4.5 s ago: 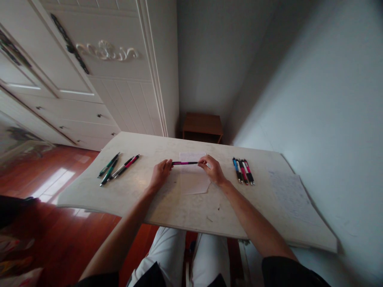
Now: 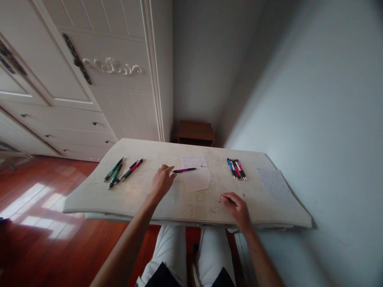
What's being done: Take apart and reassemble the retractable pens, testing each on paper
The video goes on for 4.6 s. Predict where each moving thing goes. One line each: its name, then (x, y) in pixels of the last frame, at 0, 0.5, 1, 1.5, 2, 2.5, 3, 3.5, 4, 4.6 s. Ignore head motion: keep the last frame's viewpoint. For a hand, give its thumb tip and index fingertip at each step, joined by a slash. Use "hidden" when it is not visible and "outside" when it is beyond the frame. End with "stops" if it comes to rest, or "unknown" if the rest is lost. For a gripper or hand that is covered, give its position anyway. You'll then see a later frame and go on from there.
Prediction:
magenta pen barrel: (180, 171) (187, 164) (190, 158) stops
black pen grip section: (191, 169) (200, 164) (201, 160) (202, 162) (200, 165) (202, 165) (204, 161) stops
left hand: (175, 174)/(174, 168) (179, 163)/(182, 164) (183, 158)/(184, 159) (187, 161)/(185, 160) (187, 161)/(186, 161) (187, 163)/(186, 165) (188, 162)/(185, 155) (186, 159)/(184, 159) (183, 157)/(180, 164) (185, 161)/(184, 164)
right hand: (224, 198)/(221, 197) (211, 171)/(209, 166) (204, 158)/(203, 164) (201, 164)/(202, 162) (202, 162)/(202, 170) (201, 165)/(201, 167) (203, 162)/(203, 162) stops

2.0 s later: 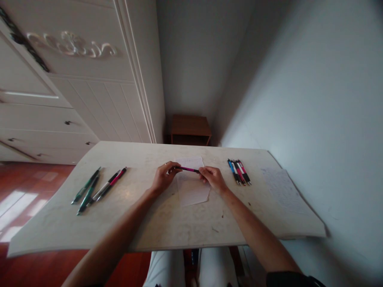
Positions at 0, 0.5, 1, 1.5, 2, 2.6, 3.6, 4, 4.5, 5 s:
black pen grip section: (197, 171) (199, 171) (201, 167) (201, 168) (201, 167) (200, 166) (200, 167) (200, 166) (198, 165) (201, 164)
left hand: (182, 169)/(180, 168) (181, 171)/(180, 172) (182, 170)/(179, 160) (179, 166)/(177, 165) (176, 164)/(173, 172) (179, 169)/(177, 171) (178, 167)/(175, 174) (182, 171)/(178, 166) (176, 163)/(173, 172) (175, 163)/(174, 162)
right hand: (200, 169)/(200, 177) (199, 172)/(198, 174) (200, 168)/(200, 167) (199, 168)/(198, 169) (200, 167)/(200, 167) (201, 167)/(201, 167) (200, 167)/(200, 168) (201, 167)/(201, 167) (201, 166)/(200, 166) (204, 165)/(202, 164)

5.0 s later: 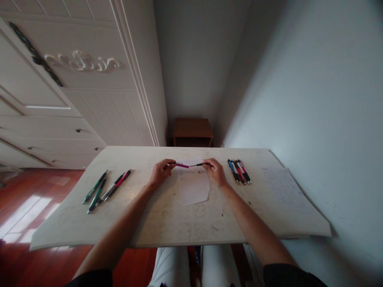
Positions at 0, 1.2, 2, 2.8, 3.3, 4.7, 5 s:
black pen grip section: (201, 164) (209, 163) (205, 164) (203, 165) (202, 164) (205, 166) (207, 164)
left hand: (175, 165)/(175, 164) (173, 168)/(173, 167) (188, 167)/(188, 165) (194, 169)/(194, 168) (193, 166)/(194, 166) (185, 165)/(192, 165) (187, 165)/(191, 165)

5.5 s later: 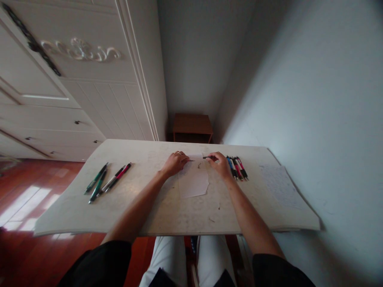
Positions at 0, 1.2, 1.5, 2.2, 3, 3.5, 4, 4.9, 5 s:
black pen grip section: (206, 157) (211, 158) (208, 161) (206, 164) (201, 170) stops
left hand: (188, 160)/(189, 161) (179, 152)/(180, 154) (175, 153)/(177, 155) (165, 162)/(166, 165) (163, 175)/(155, 186) (156, 171)/(149, 187) unknown
right hand: (208, 158)/(208, 157) (207, 158)/(207, 157) (206, 158)/(208, 157) (207, 162)/(206, 164) (228, 204)/(236, 216) (222, 214)/(230, 227) (228, 210)/(235, 220) (250, 197)/(251, 216) (247, 198)/(250, 217)

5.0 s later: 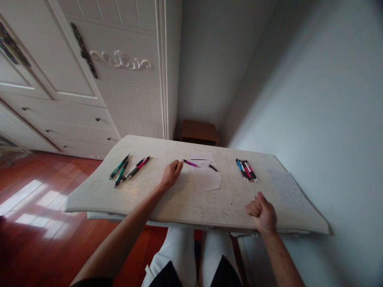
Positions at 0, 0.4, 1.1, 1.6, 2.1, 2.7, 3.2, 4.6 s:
magenta pen barrel: (190, 163) (190, 163) (189, 162) (183, 155) (183, 154) (187, 159) (189, 160) (184, 160)
left hand: (183, 162)/(178, 170) (193, 167)/(195, 164) (192, 162)/(191, 162) (187, 155)/(186, 154) (187, 157)/(183, 153) (189, 160)/(192, 158) (191, 163)/(192, 160) (188, 160)/(189, 161)
right hand: (260, 193)/(262, 212) (250, 192)/(257, 209) (204, 158)/(202, 157) (200, 158)/(200, 159) (200, 158)/(200, 160) (200, 162)/(199, 162) (196, 160)/(195, 159) (200, 162)/(197, 159)

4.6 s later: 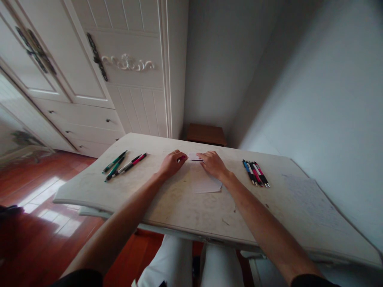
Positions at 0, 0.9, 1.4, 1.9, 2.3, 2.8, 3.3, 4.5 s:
left hand: (186, 158)/(187, 159) (182, 155)/(184, 158) (181, 154)/(181, 156) (182, 153)/(182, 156) (190, 158)/(190, 159) (194, 161)/(193, 162) stops
right hand: (200, 162)/(197, 158) (197, 161)/(197, 162) (197, 161)/(197, 163) (217, 146)/(211, 145) (209, 165)/(203, 162) (204, 167)/(201, 165) stops

